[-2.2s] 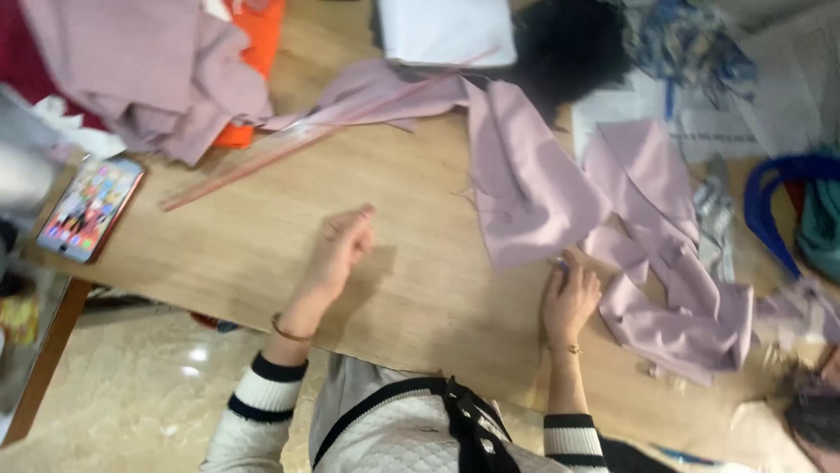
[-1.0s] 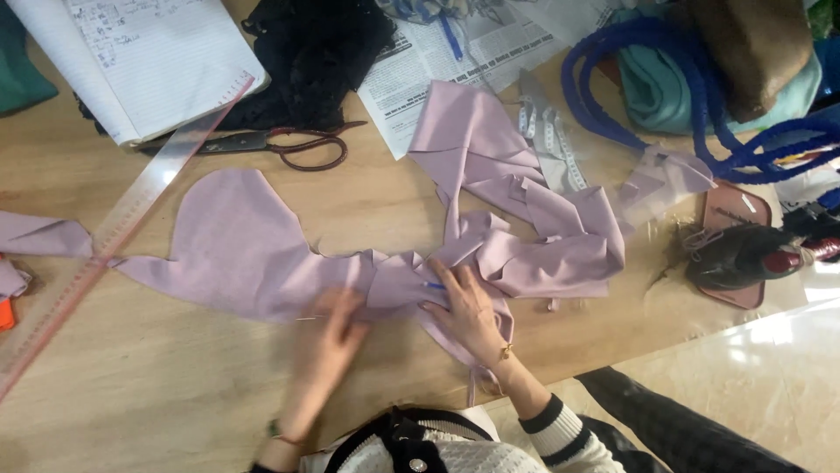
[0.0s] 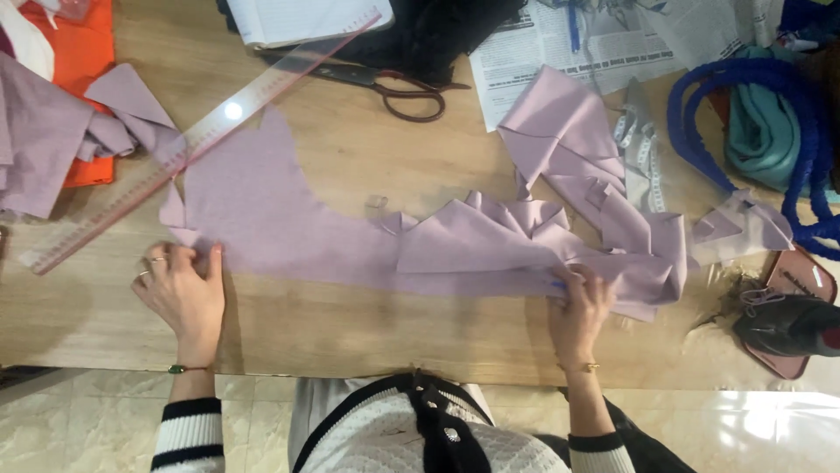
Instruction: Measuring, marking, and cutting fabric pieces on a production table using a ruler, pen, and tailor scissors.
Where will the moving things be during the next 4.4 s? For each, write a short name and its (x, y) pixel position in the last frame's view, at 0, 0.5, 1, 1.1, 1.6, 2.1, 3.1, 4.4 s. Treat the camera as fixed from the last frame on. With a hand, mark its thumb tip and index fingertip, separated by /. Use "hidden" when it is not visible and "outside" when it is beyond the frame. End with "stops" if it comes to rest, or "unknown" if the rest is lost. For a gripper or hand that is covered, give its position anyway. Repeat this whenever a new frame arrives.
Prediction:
large lilac fabric piece with curved cutout: (367, 252) (343, 230) (271, 156) (320, 185) (311, 200) (299, 201) (307, 288) (297, 286)
long clear ruler with red markings: (203, 138) (203, 138) (203, 138) (203, 138) (203, 138) (203, 138) (203, 138) (243, 55)
blue pen: (559, 284) (609, 241) (630, 206) (619, 207) (571, 211) (533, 214) (511, 284) (497, 280)
crumpled lilac fabric scraps: (604, 197) (604, 197) (604, 197) (604, 197) (604, 197) (599, 214) (570, 212) (570, 212)
left hand: (217, 246)/(194, 260) (160, 169)/(170, 166) (3, 174)/(7, 156) (87, 226)/(56, 222) (93, 225)/(79, 220) (101, 237)/(83, 228) (264, 284)/(247, 246) outside
right hand: (561, 300)/(555, 269) (608, 255)/(594, 213) (609, 198)/(595, 195) (579, 244)/(583, 246) (526, 244)/(540, 227) (515, 212)/(534, 207) (499, 289)/(516, 274) (478, 282)/(500, 261)

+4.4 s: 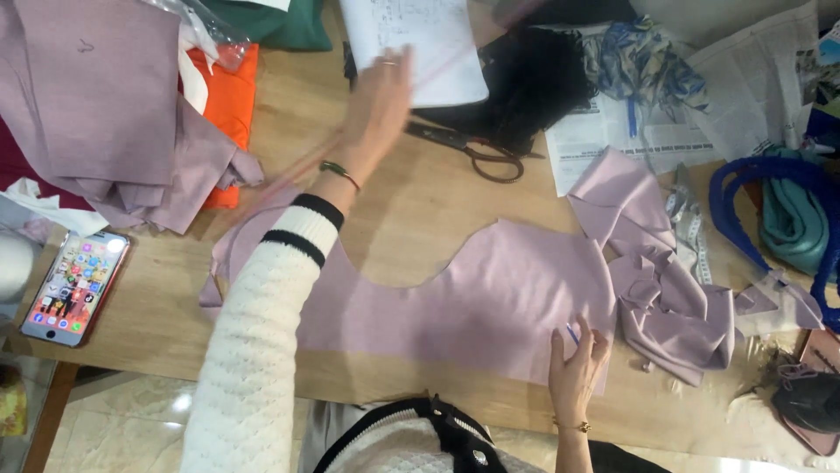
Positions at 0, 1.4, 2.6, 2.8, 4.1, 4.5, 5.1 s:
long clear ruler with red markings: (381, 118) (398, 84) (412, 350) (419, 347) (434, 344) stops
blue pen: (574, 334) (424, 55) (517, 361) (517, 354) (608, 395) stops
left hand: (396, 76)/(407, 46) (351, 342)/(337, 320) (264, 331)/(240, 312) (268, 331)/(247, 310) (260, 321)/(249, 306) stops
right hand: (556, 334)/(576, 316) (407, 56)/(418, 30) (502, 372)/(499, 340) (500, 366)/(503, 333) (596, 389)/(606, 374) stops

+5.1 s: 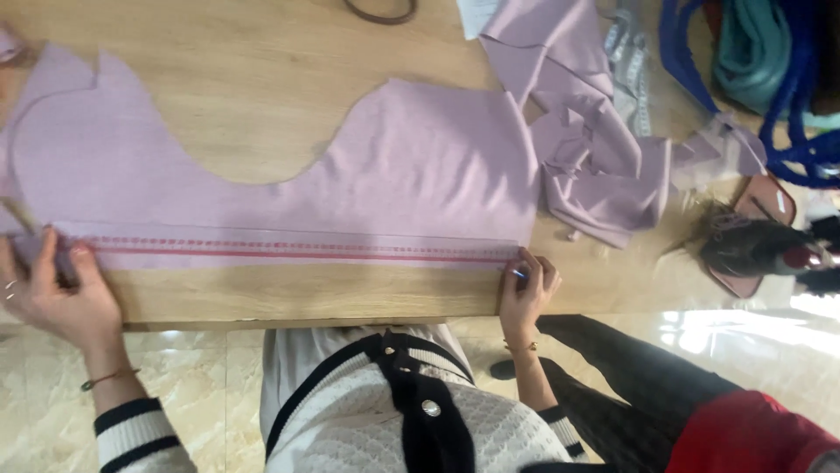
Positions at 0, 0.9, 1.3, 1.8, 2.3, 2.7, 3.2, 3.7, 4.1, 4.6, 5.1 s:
long clear ruler with red markings: (289, 244) (277, 256) (283, 251) (285, 242) (298, 238) (298, 242) (295, 247) (297, 246) (307, 249) stops
blue pen: (520, 275) (80, 205) (39, 211) (335, 220) (275, 221) (484, 229) (494, 237) (513, 272) (211, 290) (59, 275) (290, 275)
left hand: (79, 248)/(53, 231) (147, 270)/(110, 238) (202, 310)/(161, 249) (207, 282)/(185, 240) (342, 300)/(334, 259) (375, 291)/(373, 257) (448, 289)/(457, 257) (429, 264)/(432, 256) (119, 245)/(155, 237) (146, 230)/(197, 248) (149, 220)/(194, 248)
right hand: (515, 269)/(522, 253) (64, 210)/(52, 208) (22, 215)/(19, 211) (324, 224)/(324, 221) (262, 226)/(259, 225) (476, 231)/(472, 224) (487, 238)/(481, 232) (508, 270)/(496, 266) (212, 305)/(195, 293) (70, 300)/(47, 284) (295, 298)/(284, 286)

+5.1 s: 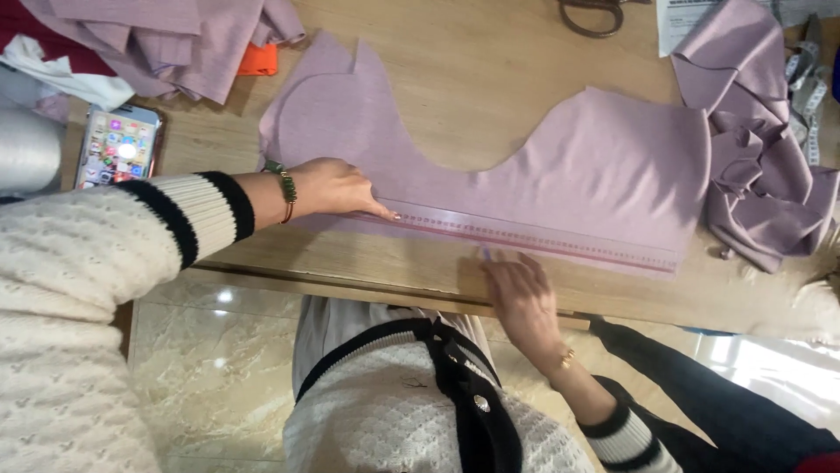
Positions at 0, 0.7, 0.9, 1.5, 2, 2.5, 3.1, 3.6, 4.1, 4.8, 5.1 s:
long clear ruler with red markings: (486, 230) (474, 231) (475, 229) (459, 228) (477, 228) (459, 231) (429, 165) outside (422, 44) stops
blue pen: (487, 255) (517, 259) (628, 281) (627, 278) (653, 262) (680, 245) hidden hidden outside outside hidden
large tailor scissors: (588, 13) (588, 13) (588, 13) (588, 13) (588, 13) (588, 13) (588, 13) (588, 13) outside (719, 67) outside
left hand: (357, 192)/(385, 221) (494, 224)/(522, 242) (505, 230)/(511, 244) (590, 245)/(611, 259) (593, 256)/(619, 257) (532, 253)/(533, 232) (443, 219)/(421, 194) (377, 222)/(343, 200) (377, 217)/(349, 198) (522, 254)/(500, 219) (650, 296)/(647, 277)
right hand: (488, 277)/(480, 265) (517, 281)/(509, 269) (628, 298)/(619, 286) (634, 297)/(624, 285) (738, 296)/(719, 288) (600, 264)/(605, 240) (475, 185)/(464, 150) (455, 45)/outside (588, 14)/outside (709, 92)/(700, 97) outside/(819, 245)

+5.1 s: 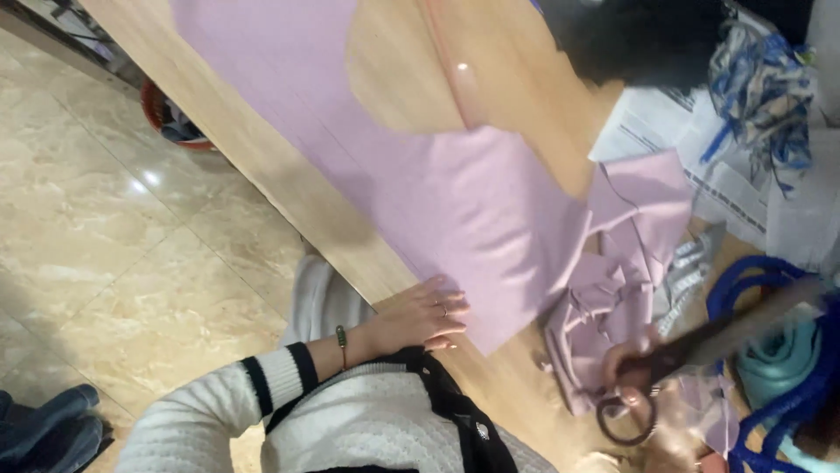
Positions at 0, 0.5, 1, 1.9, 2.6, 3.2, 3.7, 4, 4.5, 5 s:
large lilac fabric piece with curved cutout: (381, 171) (381, 171) (406, 172) (416, 177) (412, 173) stops
large tailor scissors: (682, 352) (571, 438) (547, 402) (526, 383) (498, 353) (480, 322) (477, 312) (461, 288) (451, 265) (431, 251)
left hand: (452, 347)/(462, 329) (462, 345)/(460, 342) (486, 350)/(491, 353) (485, 349)/(483, 353) (486, 353)/(484, 355) (488, 357)/(485, 361) (488, 361)/(483, 364) (488, 361)/(484, 364) (488, 365)/(485, 368) (491, 370)/(487, 372)
right hand: (642, 393)/(611, 393) (615, 458)/outside (580, 429)/(555, 433) (570, 420)/(538, 416) (532, 386)/(502, 355) (505, 354)/(476, 347) (488, 337)/(480, 348) (470, 317)/(459, 308) (445, 286)/(439, 286) (423, 266)/(429, 287)

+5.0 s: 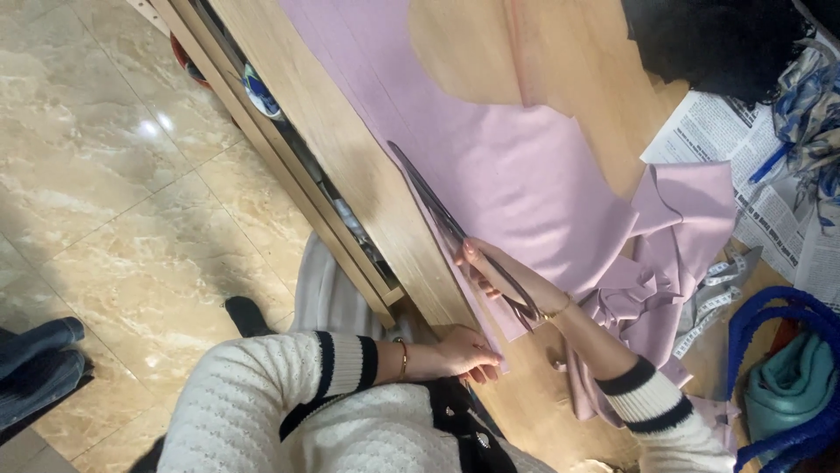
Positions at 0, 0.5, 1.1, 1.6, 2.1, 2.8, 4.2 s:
large lilac fabric piece with curved cutout: (446, 145) (441, 142) (427, 118) (423, 116) (423, 114) (422, 112) (411, 88)
large tailor scissors: (453, 233) (438, 209) (434, 201) (410, 169) (407, 164) (399, 151) (358, 85)
left hand: (502, 361)/(496, 363) (503, 362)/(497, 371) (367, 153)/(372, 156) (363, 131)/(361, 131) (364, 121)/(357, 122) (363, 124)/(360, 127) (359, 128)/(358, 133)
right hand: (460, 238)/(459, 263) (447, 226)/(443, 251) (456, 212)/(433, 200) (425, 180)/(401, 179) (420, 174)/(397, 188) (410, 149)/(386, 183) (363, 79)/(363, 124)

